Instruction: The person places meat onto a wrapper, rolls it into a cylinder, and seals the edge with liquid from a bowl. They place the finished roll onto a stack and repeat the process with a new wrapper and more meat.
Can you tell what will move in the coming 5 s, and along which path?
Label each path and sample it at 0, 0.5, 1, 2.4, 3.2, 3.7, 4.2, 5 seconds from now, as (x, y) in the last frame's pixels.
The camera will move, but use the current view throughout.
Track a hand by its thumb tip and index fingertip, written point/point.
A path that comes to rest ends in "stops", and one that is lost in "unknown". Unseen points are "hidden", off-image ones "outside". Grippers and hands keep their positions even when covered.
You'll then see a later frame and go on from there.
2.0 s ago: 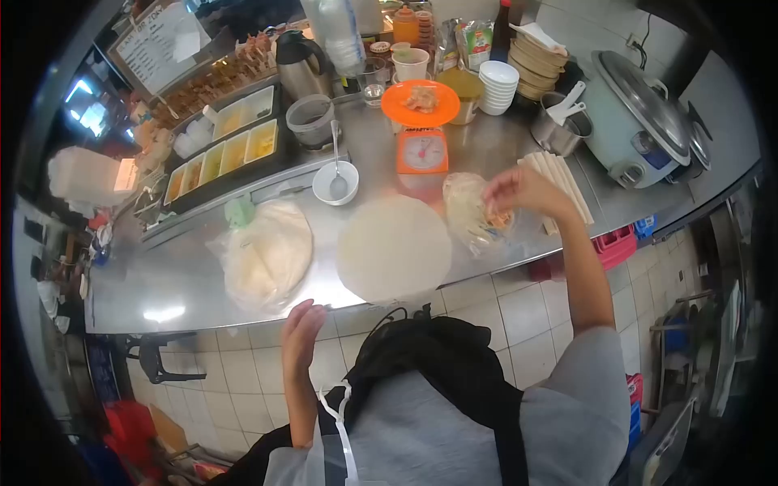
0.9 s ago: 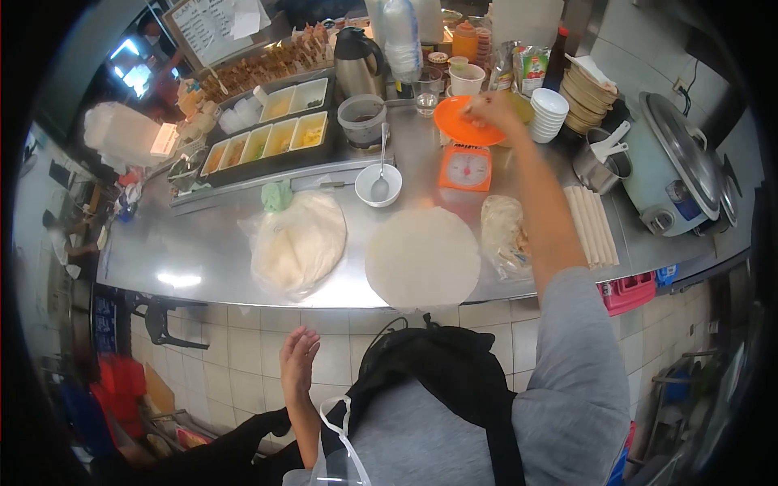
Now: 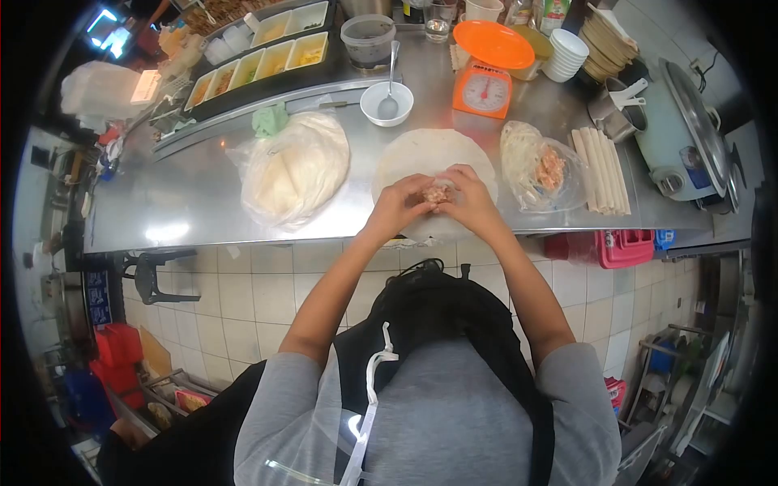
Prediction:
portion of pink minced meat: (438, 193) (426, 199) (425, 198) (414, 197) (437, 196) (451, 198) (445, 201) (424, 200)
left hand: (431, 204)/(433, 178) (422, 213)/(430, 178) (423, 208)/(426, 175) (404, 202)/(408, 193) (430, 204)/(436, 183) (448, 209)/(457, 181) (424, 210)/(431, 175) (395, 201)/(399, 196)
right hand: (440, 199)/(441, 177) (435, 204)/(435, 182) (439, 210)/(436, 194) (417, 204)/(420, 195) (445, 203)/(443, 189) (459, 210)/(458, 190) (461, 211)/(462, 195) (412, 202)/(411, 195)

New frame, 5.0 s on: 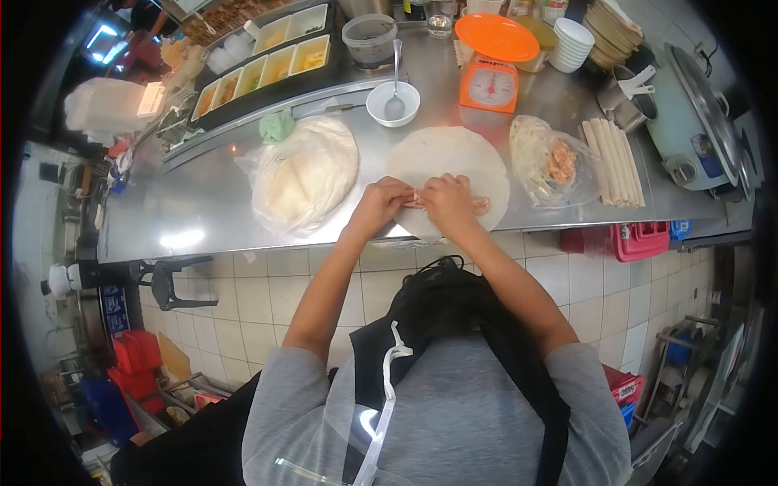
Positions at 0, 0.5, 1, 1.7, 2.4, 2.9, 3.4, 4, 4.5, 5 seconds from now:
portion of pink minced meat: (435, 200) (432, 199) (431, 197) (454, 197) (454, 202) (452, 202) (447, 202) (446, 201) (447, 190) (448, 189)
left hand: (406, 202)/(409, 197) (414, 206)/(416, 171) (409, 200)/(409, 190) (455, 206)/(461, 177) (466, 213)/(477, 194) (475, 206)/(483, 182) (399, 157)/(394, 144) (399, 156)/(406, 151) (386, 157)/(392, 142) (438, 206)/(448, 192)
right hand: (423, 202)/(422, 195) (437, 201)/(439, 191) (431, 200)/(430, 196) (464, 199)/(466, 197) (483, 210)/(482, 194) (494, 214)/(492, 201) (496, 164)/(501, 158) (485, 162)/(493, 159) (494, 135)/(494, 131) (460, 216)/(460, 206)

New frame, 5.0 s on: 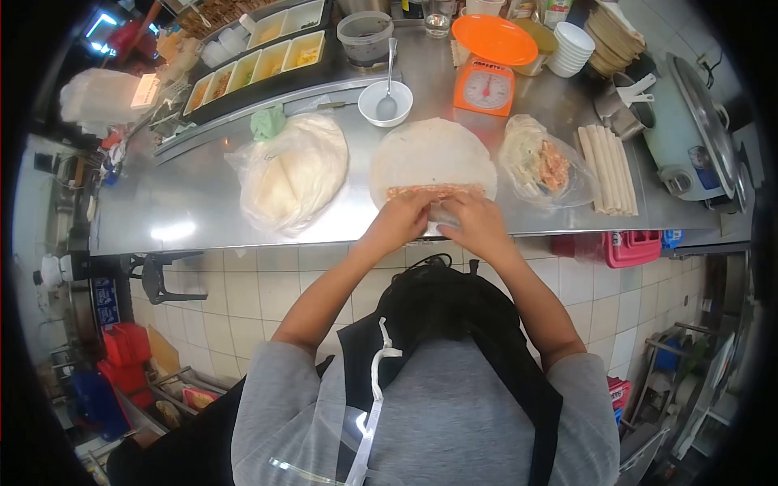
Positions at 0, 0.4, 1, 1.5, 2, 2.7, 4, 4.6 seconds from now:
left hand: (427, 210)/(437, 196) (409, 225)/(415, 204) (400, 208)/(401, 176) (405, 203)/(409, 194) (395, 213)/(391, 197) (400, 209)/(399, 189) (461, 202)/(462, 173) (475, 202)/(480, 189)
right hand: (448, 220)/(449, 210) (469, 237)/(463, 221) (428, 205)/(429, 191) (425, 198)/(425, 193) (420, 207)/(420, 191) (416, 200)/(414, 196) (474, 193)/(473, 187) (488, 198)/(486, 184)

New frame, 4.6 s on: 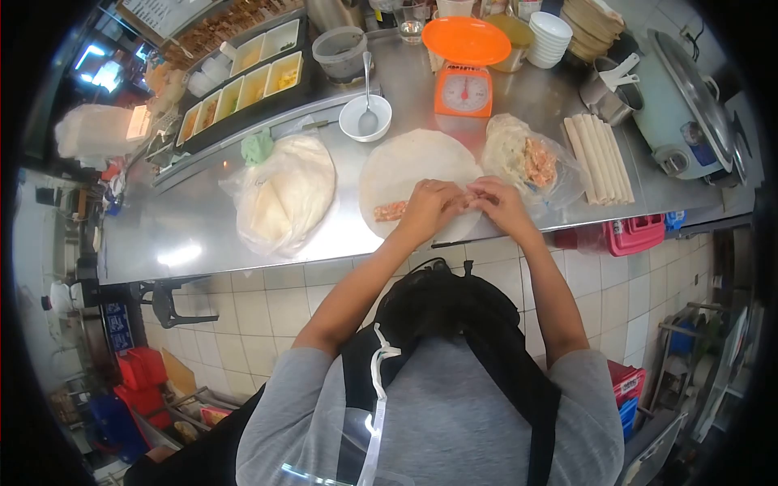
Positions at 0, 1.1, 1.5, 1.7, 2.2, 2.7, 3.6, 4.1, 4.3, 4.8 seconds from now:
left hand: (461, 208)/(464, 194) (421, 234)/(427, 223) (418, 226)/(428, 212) (400, 236)/(404, 227) (400, 201)/(404, 196) (402, 199)/(407, 194) (386, 206)/(392, 201) (427, 204)/(433, 199) (435, 204)/(434, 197) (443, 205)/(434, 196)
right hand: (474, 202)/(471, 189) (468, 204)/(469, 177) (450, 213)/(441, 206) (458, 219)/(449, 215) (444, 194)/(439, 182) (403, 217)/(412, 195) (390, 233)/(395, 208) (442, 219)/(441, 206) (451, 219)/(450, 206) (463, 216)/(458, 206)

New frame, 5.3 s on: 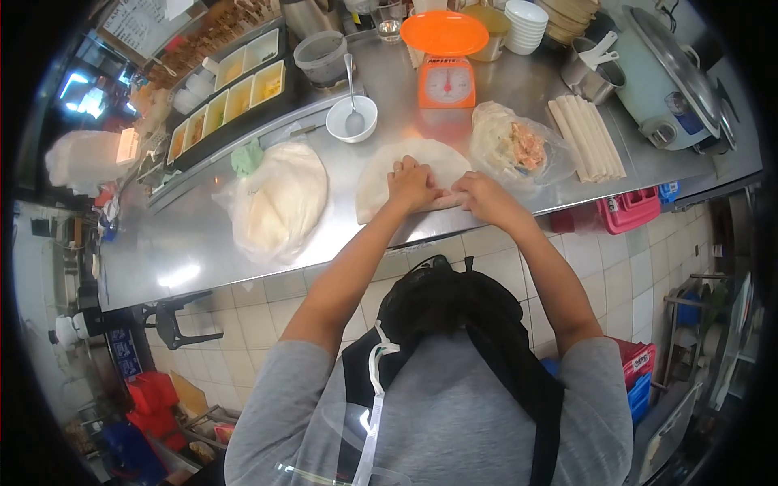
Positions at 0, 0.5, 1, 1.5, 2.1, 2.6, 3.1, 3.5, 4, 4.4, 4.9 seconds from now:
thin round white wrapper: (415, 180) (424, 181) (416, 182) (419, 180) (417, 185) (415, 188) (411, 184) (414, 183) (412, 178) (407, 179) (398, 182)
left hand: (442, 196)/(429, 187) (427, 164)/(418, 178) (424, 176)/(415, 204) (404, 191)/(398, 205) (416, 214)/(399, 217) (390, 236)/(395, 216) (413, 220)/(416, 209) (410, 211)/(410, 204) (404, 205)/(404, 200) (405, 202)/(401, 189) (412, 221)/(396, 194)
right hand: (466, 205)/(457, 192) (478, 179)/(467, 168) (442, 211)/(436, 201) (422, 216)/(429, 196) (425, 225)/(427, 206) (466, 208)/(466, 194) (468, 189)/(465, 187) (430, 206)/(432, 204) (425, 196)/(423, 193) (381, 154)/(381, 140) (359, 149)/(355, 146)

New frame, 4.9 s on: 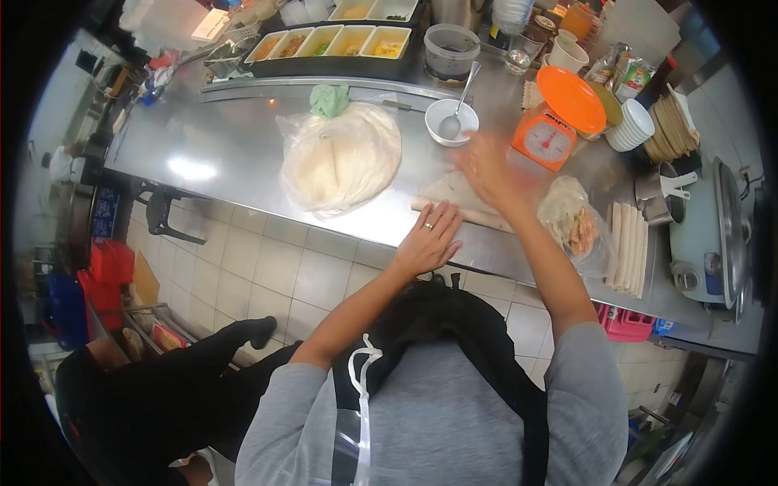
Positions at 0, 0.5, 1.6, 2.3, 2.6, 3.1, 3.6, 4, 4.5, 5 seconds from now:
thin round white wrapper: (467, 204) (465, 201) (474, 205) (475, 203) (480, 205) (481, 204) (482, 202) (487, 204) (484, 205) (480, 205)
left hand: (459, 244)/(460, 214) (459, 244)/(456, 212) (447, 235)/(444, 203) stops
right hand: (452, 157)/(447, 151) (450, 191)/(442, 181) (453, 198)/(469, 180) (452, 140)/(461, 137) (454, 195)/(474, 175) (444, 145)/(464, 141) (481, 193)/(512, 197) (436, 138)/(458, 135) (481, 195)/(516, 200) (525, 219)/(527, 204)

